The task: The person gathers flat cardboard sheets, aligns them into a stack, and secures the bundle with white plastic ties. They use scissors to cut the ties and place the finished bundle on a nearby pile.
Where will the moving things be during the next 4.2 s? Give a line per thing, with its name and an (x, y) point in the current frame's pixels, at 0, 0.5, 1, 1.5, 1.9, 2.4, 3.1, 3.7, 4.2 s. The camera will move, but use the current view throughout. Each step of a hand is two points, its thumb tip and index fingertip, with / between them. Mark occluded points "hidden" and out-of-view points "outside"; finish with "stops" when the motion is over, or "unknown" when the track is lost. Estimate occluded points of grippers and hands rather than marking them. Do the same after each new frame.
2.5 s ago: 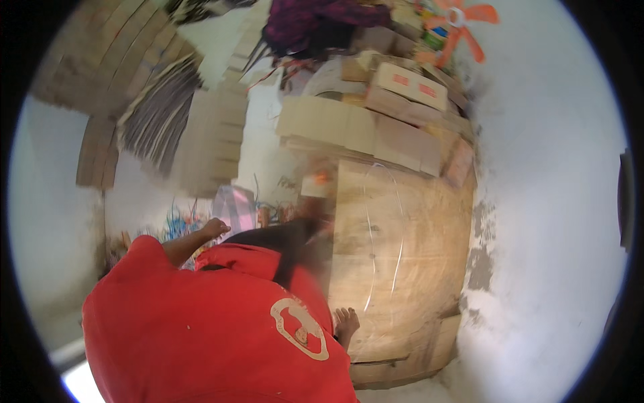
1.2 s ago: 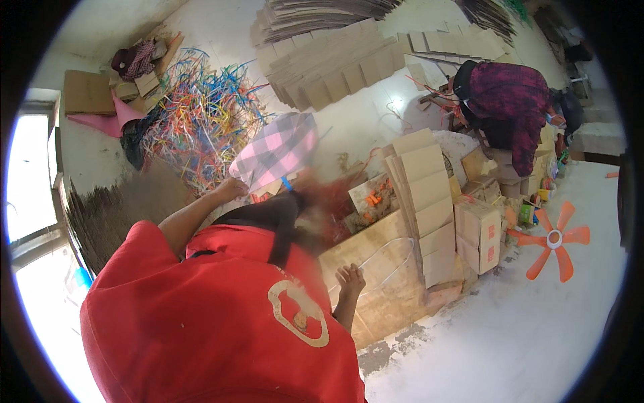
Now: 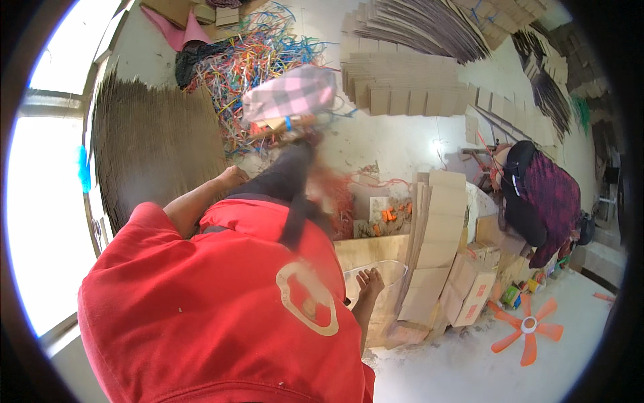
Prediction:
stool with pink plaid cushion: (289, 99) (271, 79) stops
left hand: (244, 183)/(250, 180) (243, 166)/(247, 165) (254, 117)/(256, 118) (264, 147)/(267, 147) (292, 139)/(296, 139) (308, 117)/(309, 115) (395, 109)/(393, 112) (347, 199)/(346, 196) (352, 243)/(350, 243)
right hand: (372, 271)/(372, 267) (341, 286)/(338, 287) (310, 251)/(310, 248) (295, 284)/(295, 283) (273, 276)/(273, 274) (271, 265)/(272, 263) (260, 183)/(262, 178) (221, 132)/(221, 136) (152, 143)/(147, 145)

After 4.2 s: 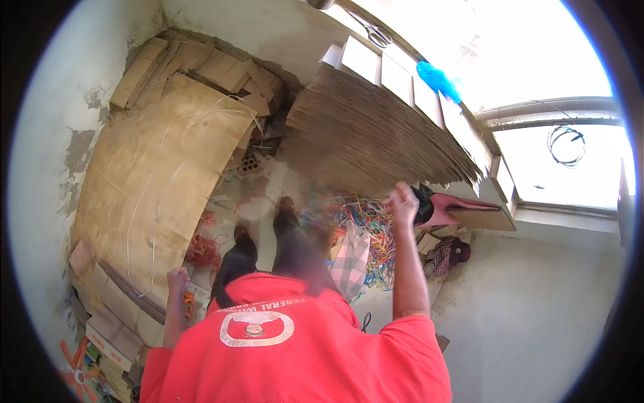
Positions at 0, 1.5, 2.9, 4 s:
black-handled scissors: (371, 30) (371, 30) (386, 7) (218, 84)
blue plastic bag: (438, 82) (419, 45) (390, 44) (390, 44)
left hand: (186, 271)/(187, 268) (244, 250)/(244, 248) (241, 250)/(239, 248) (246, 264)/(246, 263)
right hand: (394, 193)/(397, 183) (418, 56)/(417, 45) (386, 22)/(390, 8) (245, 85)/(231, 78)

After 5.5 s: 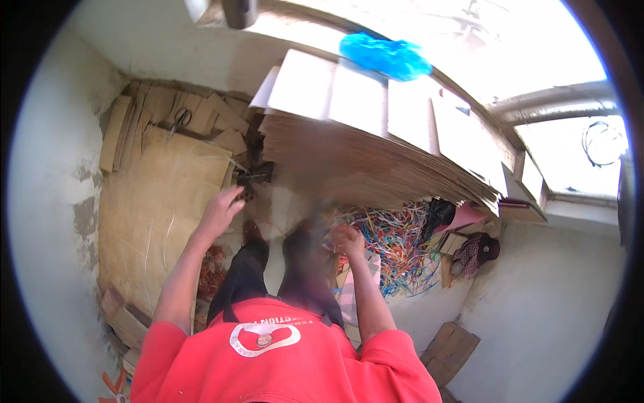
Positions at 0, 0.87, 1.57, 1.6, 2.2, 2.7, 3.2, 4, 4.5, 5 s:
left hand: (240, 204)/(239, 188) (346, 43)/(347, 42) (407, 156)/(450, 141) (406, 156)/(450, 143) (412, 154)/(430, 157) (429, 141)/(450, 143) (441, 163)/(468, 162) (415, 165)/(458, 150) (428, 167)/(454, 154) (416, 152)/(443, 140)
right hand: (338, 237)/(337, 228) (373, 232)/(377, 226) (426, 175)/(429, 180) (425, 173)/(430, 179) (423, 172)/(432, 178) (432, 171)/(433, 176) (426, 170)/(426, 174) (421, 172)/(421, 169) (420, 174)/(420, 169) (413, 162)/(408, 160)

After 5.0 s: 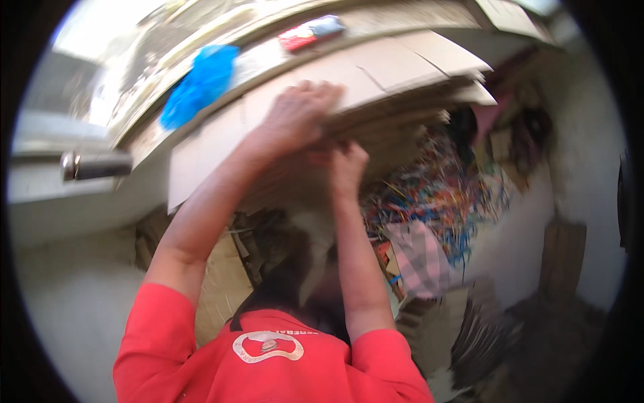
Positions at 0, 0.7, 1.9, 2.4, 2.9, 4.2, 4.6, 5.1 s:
stack of flat cardboard sheets: (317, 116) (317, 116) (317, 116) (317, 116) (317, 116) (301, 142) (295, 133) (295, 139)
left hand: (319, 128)/(339, 86) (292, 146)/(310, 86) (290, 141)/(310, 80) (293, 142)/(315, 86) (291, 137)/(311, 83) (284, 132)/(306, 80) (292, 215)/(296, 207) (295, 177)/(296, 168)
right hand: (331, 137)/(327, 138) (330, 190)/(324, 185) (320, 162)/(309, 162) (319, 169)/(314, 164) (327, 162)/(313, 163) (331, 164)/(316, 164) (332, 162)/(320, 165) (332, 164)/(323, 167)

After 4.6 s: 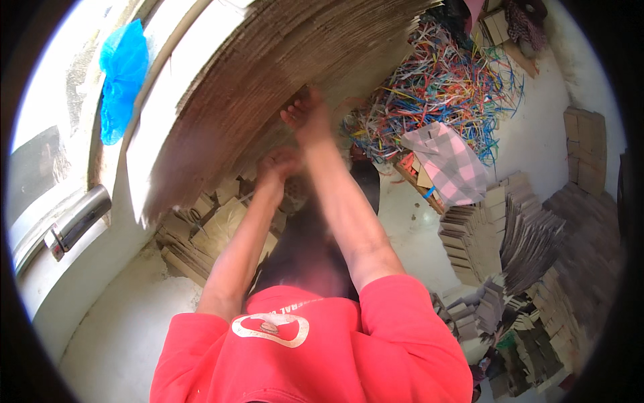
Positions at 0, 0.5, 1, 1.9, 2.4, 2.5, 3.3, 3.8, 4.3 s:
stack of flat cardboard sheets: (252, 71) (256, 77) (252, 78) (251, 58) (250, 34) (248, 57) (274, 172) (291, 209) (324, 351)
left hand: (292, 161)/(294, 151) (279, 118)/(278, 108) (269, 123)/(268, 111) (308, 163)/(309, 148) (257, 129)/(251, 52) (270, 135)/(275, 68) (359, 234)/(358, 212) (395, 237)/(390, 218) (422, 309)/(383, 337)
right hand: (313, 84)/(302, 93) (315, 86)/(306, 94) (325, 98)/(301, 103) unknown

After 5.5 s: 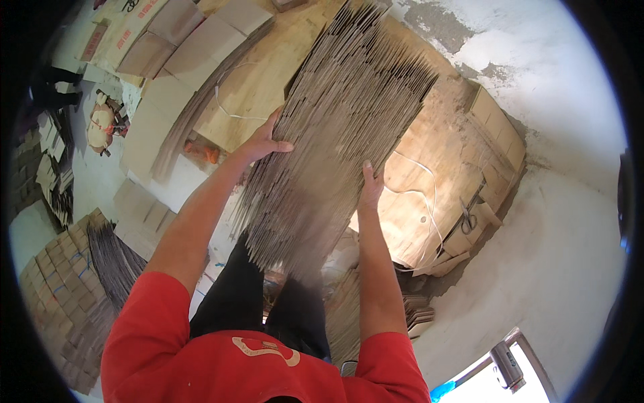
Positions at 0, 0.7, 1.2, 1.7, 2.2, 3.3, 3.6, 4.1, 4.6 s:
stack of flat cardboard sheets: (330, 141) (335, 124) (338, 124) (343, 127) (340, 127) (335, 139) (337, 142) stops
left hand: (291, 150)/(281, 108) (291, 153)/(285, 107) (288, 152)/(279, 105) (301, 157)/(277, 94) (282, 138)/(264, 87) (269, 157)/(263, 130) (261, 150)/(248, 122) (286, 145)/(286, 119) (258, 114)/(253, 88)
right hand: (368, 163)/(378, 155) (365, 164)/(389, 161) (319, 115)/(335, 82) (321, 116)/(334, 85) (323, 117)/(335, 91) (304, 132)/(307, 100) (305, 131)/(308, 100) (310, 130)/(317, 95) (300, 124)/(309, 94)

